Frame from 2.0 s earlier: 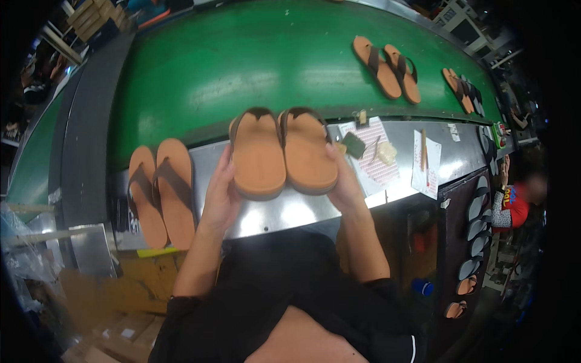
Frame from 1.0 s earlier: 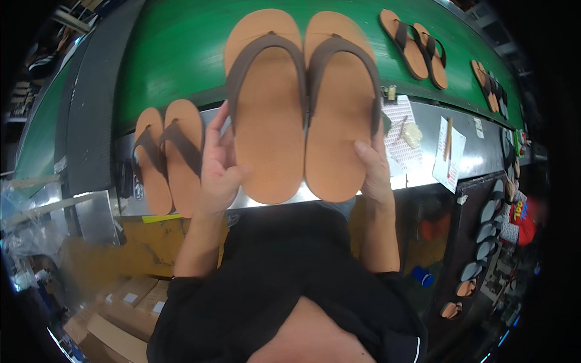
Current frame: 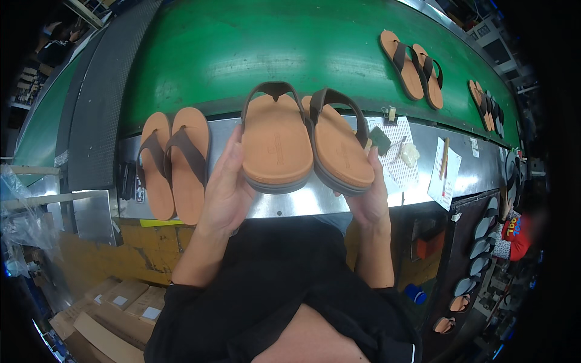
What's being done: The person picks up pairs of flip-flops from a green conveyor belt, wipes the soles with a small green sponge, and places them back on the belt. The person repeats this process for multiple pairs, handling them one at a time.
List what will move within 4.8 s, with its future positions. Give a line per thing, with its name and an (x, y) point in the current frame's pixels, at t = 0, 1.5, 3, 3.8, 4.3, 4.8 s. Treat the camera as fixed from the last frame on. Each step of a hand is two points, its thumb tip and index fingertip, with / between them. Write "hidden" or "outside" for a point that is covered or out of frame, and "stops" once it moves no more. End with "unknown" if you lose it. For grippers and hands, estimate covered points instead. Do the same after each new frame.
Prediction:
tan flip-flop with brown strap: (275, 141) (267, 129) (283, 153) (281, 148) (287, 149) (286, 149)
tan flip-flop with brown strap: (338, 145) (338, 134) (314, 160) (304, 155) (312, 156) (310, 155)
left hand: (233, 143)/(251, 121) (265, 166)/(261, 150) (277, 174)/(290, 167) (275, 161)/(295, 161) (281, 161)/(302, 158) (279, 157)/(301, 156)
right hand: (378, 146)/(343, 138) (341, 168)/(341, 153) (304, 175)/(301, 163) (392, 179)/(395, 177) (328, 157)/(333, 151) (324, 162)/(327, 152)

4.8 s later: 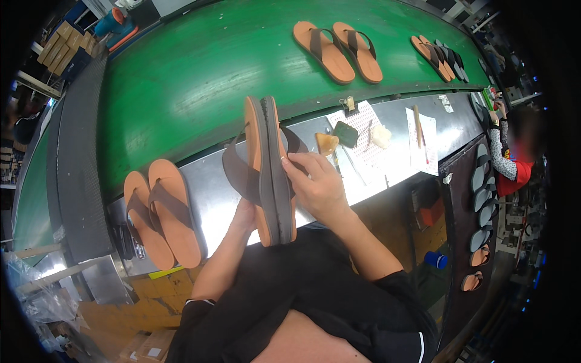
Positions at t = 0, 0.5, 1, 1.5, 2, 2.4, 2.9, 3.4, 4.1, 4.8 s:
tan flip-flop with brown strap: (258, 172) (255, 174) (264, 176) (256, 179) (224, 152) (223, 147) (230, 155) (240, 167) (253, 171) (210, 171)
tan flip-flop with brown strap: (281, 171) (288, 170) (301, 171) (295, 173) (292, 132) (301, 133) (330, 130) (343, 153) (315, 157) (326, 147)
small red and white sticker: (284, 159) (292, 168) (302, 150) (301, 178) hidden hidden hidden hidden (320, 192) hidden
left hand: (253, 183)/(274, 174) (255, 182)/(270, 169) (260, 190)/(267, 177) (262, 225)/(262, 191) (230, 190)/(204, 165) (223, 192)/(196, 163) (221, 193)/(194, 172) (220, 200)/(210, 179) (235, 194)/(234, 177) (186, 217)/(212, 166)
right hand: (294, 177)/(292, 167) (293, 195)/(291, 173) (293, 190)/(278, 183) (298, 208)/(285, 199) (320, 173)/(332, 143) (338, 176)/(341, 148) (356, 172)/(368, 154) (347, 183)/(348, 163) (317, 174)/(302, 170) (382, 155)/(332, 142)

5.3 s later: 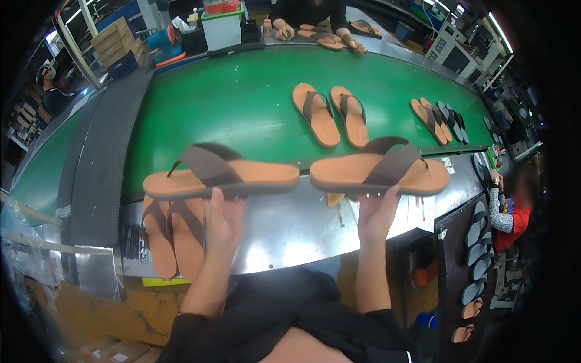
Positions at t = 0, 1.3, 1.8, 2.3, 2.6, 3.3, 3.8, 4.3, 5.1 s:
tan flip-flop with brown strap: (221, 177) (261, 187) (267, 187) (268, 192) (272, 196) (276, 200) (273, 204) (268, 201) (257, 208)
tan flip-flop with brown strap: (379, 172) (338, 187) (332, 189) (316, 200) (314, 208) (322, 219) (319, 216) (310, 218) (308, 215)
small red and white sticker: hidden hidden hidden hidden (308, 197) (322, 206) (322, 207) (311, 211) (306, 210)
left hand: (208, 191)/(219, 169) (219, 191)/(256, 177) (219, 189)/(252, 175) (237, 195)/(262, 189) (247, 205)/(265, 200) (244, 211)/(273, 206) (252, 210)/(284, 210) (246, 211)/(268, 205) (225, 209)/(232, 202)
right hand: (398, 189)/(390, 166) (358, 186)/(331, 171) (363, 187)/(330, 170) (338, 199)/(316, 195) (327, 208)/(307, 204) (317, 217)/(297, 218) (312, 222)/(284, 217) (308, 220)/(290, 224) (311, 219)/(293, 218)

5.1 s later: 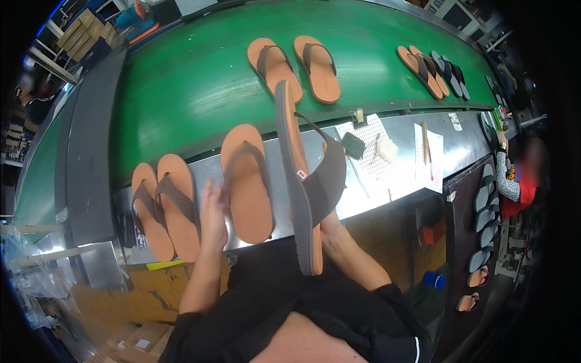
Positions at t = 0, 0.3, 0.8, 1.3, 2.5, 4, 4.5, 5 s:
tan flip-flop with brown strap: (304, 180) (271, 197) (272, 193) (267, 197) (266, 197) (268, 205) stops
small green sponge: (353, 145) (353, 145) (353, 145) (353, 145) (352, 144) (295, 205) stops
small red and white sticker: (301, 174) (268, 196) (286, 199) hidden hidden hidden hidden hidden
left hand: (212, 182)/(220, 172) (237, 155)/(238, 129) (270, 159)/(236, 124) (261, 165)/(230, 131) (257, 170)/(221, 135) (269, 180)/(230, 136) (272, 178)/(234, 133) (267, 178)/(233, 133)
right hand: (308, 183)/(288, 185) (276, 199)/(265, 200) (304, 192)/(305, 174) (286, 212)/(280, 203) (358, 142)/(363, 130) (296, 204)/(287, 181) stops

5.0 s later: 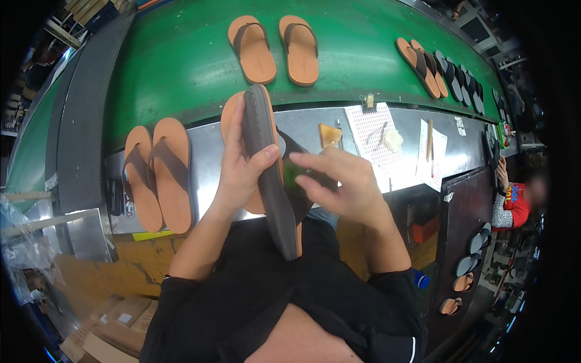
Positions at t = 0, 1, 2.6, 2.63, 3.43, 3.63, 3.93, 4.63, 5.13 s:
tan flip-flop with brown strap: (238, 152) (238, 152) (258, 132) (260, 134) (283, 145) (283, 145) (278, 143) (253, 110) (263, 117)
tan flip-flop with brown strap: (273, 172) (271, 169) (301, 140) (301, 141) (323, 147) (324, 146) (321, 147) (330, 111) (352, 120)
small green sponge: (304, 174) (349, 145) (356, 148) stops
left hand: (276, 146)/(242, 97) (269, 141)/(239, 98) (246, 153)/(263, 149) (251, 156)/(269, 153) (274, 171)/(280, 161) (278, 175)/(288, 154) (277, 175)/(285, 156) (231, 154)/(217, 129) (226, 157)/(219, 129)
right hand: (301, 174)/(296, 146) (332, 146)/(350, 125) (306, 161)/(288, 155) (305, 161)/(285, 156) (311, 176)/(293, 168) (314, 179)/(295, 171) (311, 181)/(297, 171) (338, 158)/(353, 137) (366, 168)/(377, 150)

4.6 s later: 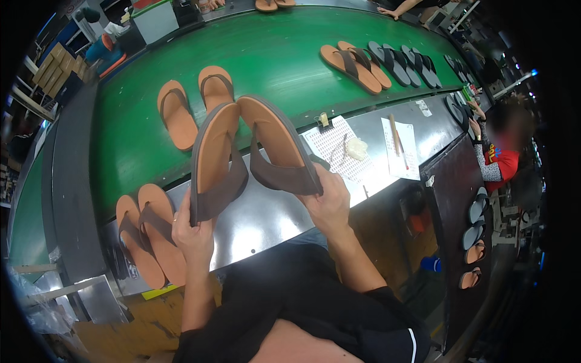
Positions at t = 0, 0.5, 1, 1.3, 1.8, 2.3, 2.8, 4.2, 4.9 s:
tan flip-flop with brown strap: (216, 163) (223, 170) (220, 171) (229, 195) (223, 194) (219, 197) (179, 203) (246, 206) (245, 211)
tan flip-flop with brown strap: (280, 148) (300, 150) (303, 163) (288, 186) (279, 181) (267, 184) (263, 207) stops
small green sponge: (319, 171) (319, 171) (319, 171) (319, 171) (319, 171) (319, 171) (319, 171) (277, 184) (276, 190)
left hand: (207, 208)/(189, 188) (203, 212)/(189, 190) (209, 213)/(201, 194) (216, 215)/(226, 204) (195, 199)/(219, 182) (190, 196)/(218, 181) (155, 227)/(179, 186) (265, 252)/(231, 200) (265, 261)/(233, 210)
right hand: (303, 186)/(311, 163) (332, 187)/(336, 168) (320, 199)/(320, 182) (299, 207)/(291, 194) (310, 163)/(286, 149) (303, 161)/(273, 164) (296, 207)/(297, 190) (272, 190)/(272, 174) (273, 194)/(270, 184)

